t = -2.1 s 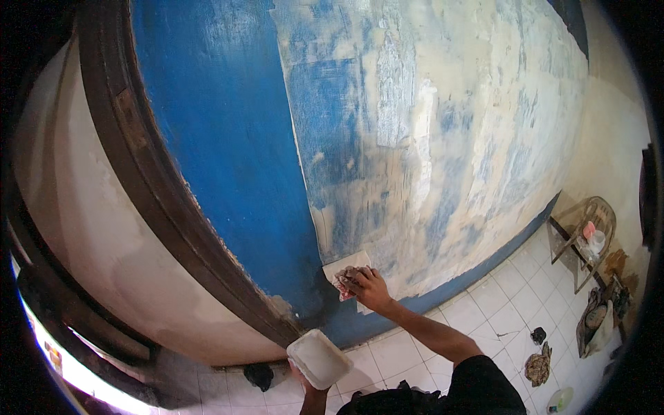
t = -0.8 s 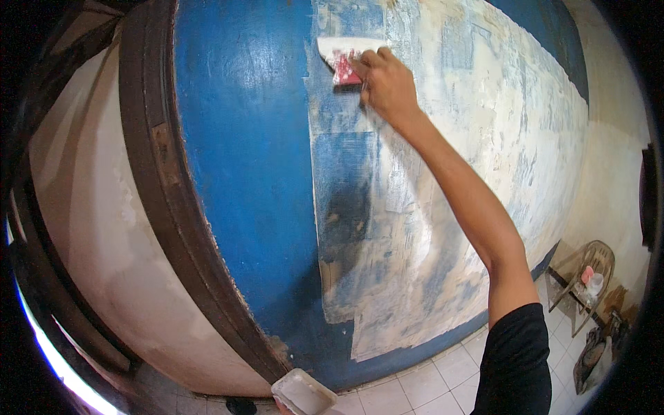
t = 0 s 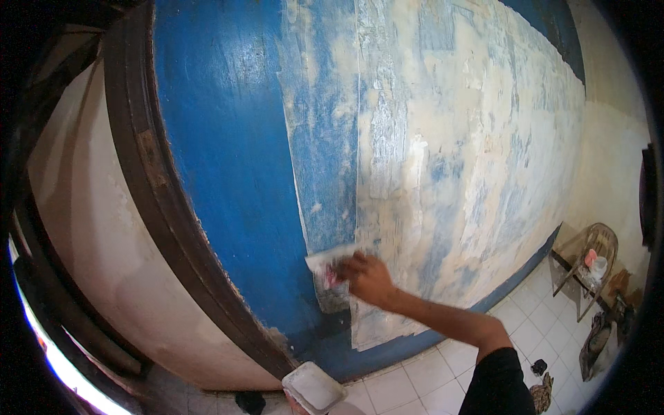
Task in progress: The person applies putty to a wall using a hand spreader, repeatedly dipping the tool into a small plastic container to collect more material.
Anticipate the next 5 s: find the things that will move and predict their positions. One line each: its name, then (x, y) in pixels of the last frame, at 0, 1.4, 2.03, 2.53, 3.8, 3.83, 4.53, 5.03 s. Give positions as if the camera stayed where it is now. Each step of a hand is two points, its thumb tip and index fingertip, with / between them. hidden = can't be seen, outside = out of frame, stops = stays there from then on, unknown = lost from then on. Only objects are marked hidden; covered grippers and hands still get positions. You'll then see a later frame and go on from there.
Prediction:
red putty spreader: (332, 267) (358, 276) (330, 116) (339, 202) (331, 156) (330, 131) (334, 294) (351, 101)
right hand: (350, 274)/(337, 264) (371, 291)/(360, 279) (351, 147)/(335, 130) (365, 219)/(347, 204) (357, 190)/(339, 166) (351, 166)/(335, 143) (346, 313)/(334, 301) (377, 141)/(362, 116)

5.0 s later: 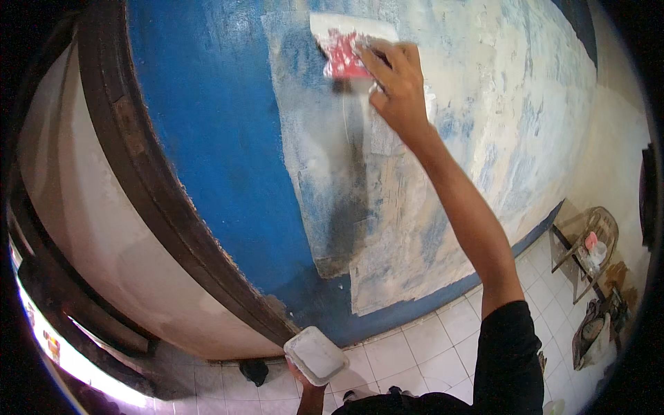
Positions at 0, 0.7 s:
red putty spreader: (348, 45) (353, 277)
right hand: (378, 90)/(360, 61) (367, 291)/(356, 283)

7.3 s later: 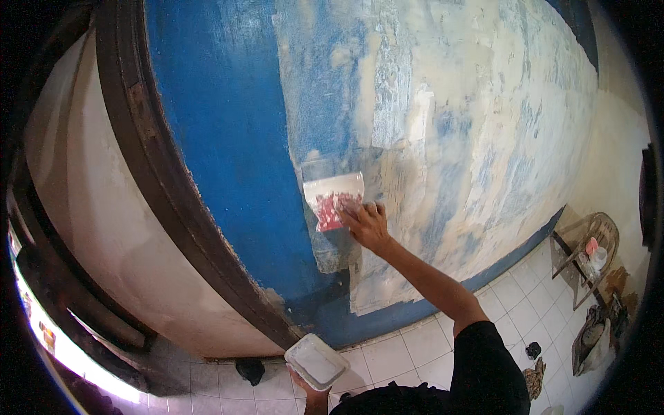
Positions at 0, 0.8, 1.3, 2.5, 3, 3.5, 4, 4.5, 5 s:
red putty spreader: (333, 200) (399, 341) (413, 344) (421, 333) (409, 332) (419, 310) (409, 312) (416, 314) (427, 314)
white plastic putty container: hidden (313, 365) (348, 354) (396, 349) (394, 339) (392, 332) (395, 330) (393, 332) (400, 335)
right hand: (351, 221)/(340, 209) (400, 353)/(400, 347) (419, 351)/(421, 341) (420, 339)/(426, 327) (411, 338)/(412, 326) (422, 318)/(425, 308) (416, 314)/(411, 307) (420, 316)/(418, 309) (429, 322)/(430, 310)

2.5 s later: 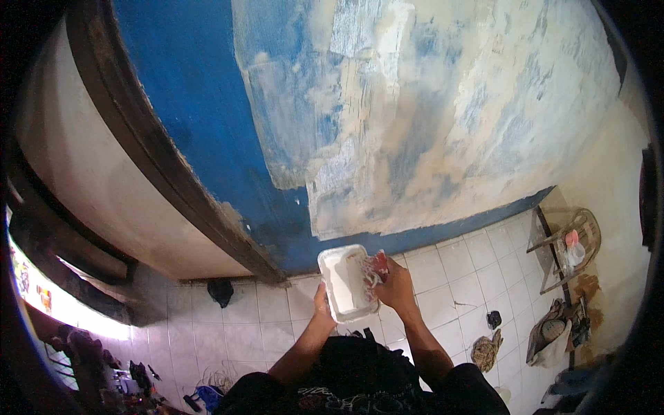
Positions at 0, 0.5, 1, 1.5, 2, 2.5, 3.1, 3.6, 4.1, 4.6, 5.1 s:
red putty spreader: (373, 271) (360, 268) (372, 245) (361, 245) (370, 248) (382, 252) (379, 255) (371, 261) stops
white plastic putty container: (348, 283) (345, 272) (343, 264) (348, 262) (345, 264) (351, 269) (350, 275) stops
left hand: (321, 279)/(342, 271) (317, 265)/(344, 259) (313, 262)/(339, 248) (327, 262)/(345, 252) (318, 259)/(338, 252) (327, 260)/(349, 255) (327, 267)/(345, 260) stops
right hand: (371, 277)/(380, 266) (361, 274)/(365, 261) (374, 254)/(378, 244) (368, 249)/(364, 239) (374, 252)/(373, 244) (383, 260)/(386, 247) (378, 268)/(382, 251) (379, 268)/(383, 251) (376, 269)/(378, 251) stops

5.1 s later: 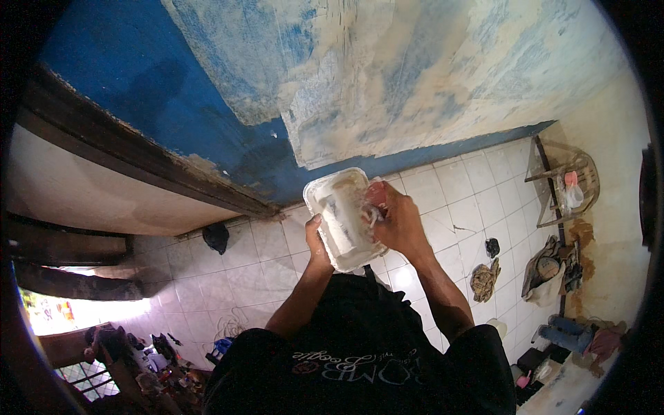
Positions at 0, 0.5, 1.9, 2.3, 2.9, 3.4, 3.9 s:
red putty spreader: (368, 202) (356, 205) (349, 207) (371, 204) (384, 207) (373, 214) (363, 216)
left hand: (317, 215)/(337, 197) (317, 213)/(336, 197) (311, 214)/(335, 196) (317, 216)/(343, 199) (323, 219)/(348, 203) (326, 225)/(348, 204) (331, 224)/(352, 203)
right hand: (375, 215)/(376, 194) (371, 218)/(370, 193) (356, 224)/(355, 199) (374, 218)/(377, 192) (386, 220)/(386, 194) (377, 226)/(370, 202) (372, 222)/(365, 200)

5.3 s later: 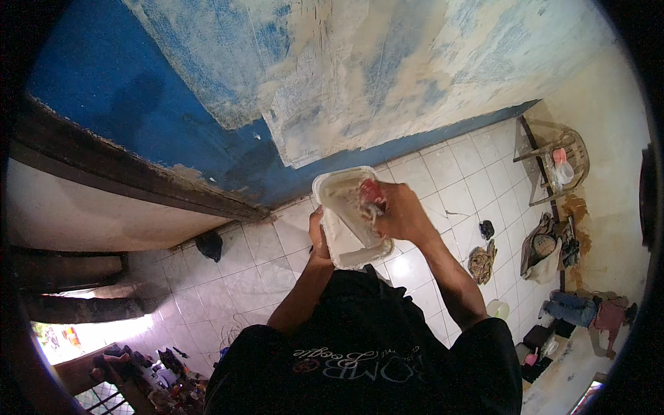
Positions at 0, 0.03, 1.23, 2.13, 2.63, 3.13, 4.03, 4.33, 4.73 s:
red putty spreader: (364, 198) (362, 201) (372, 194) (370, 191) (370, 200) (371, 186) stops

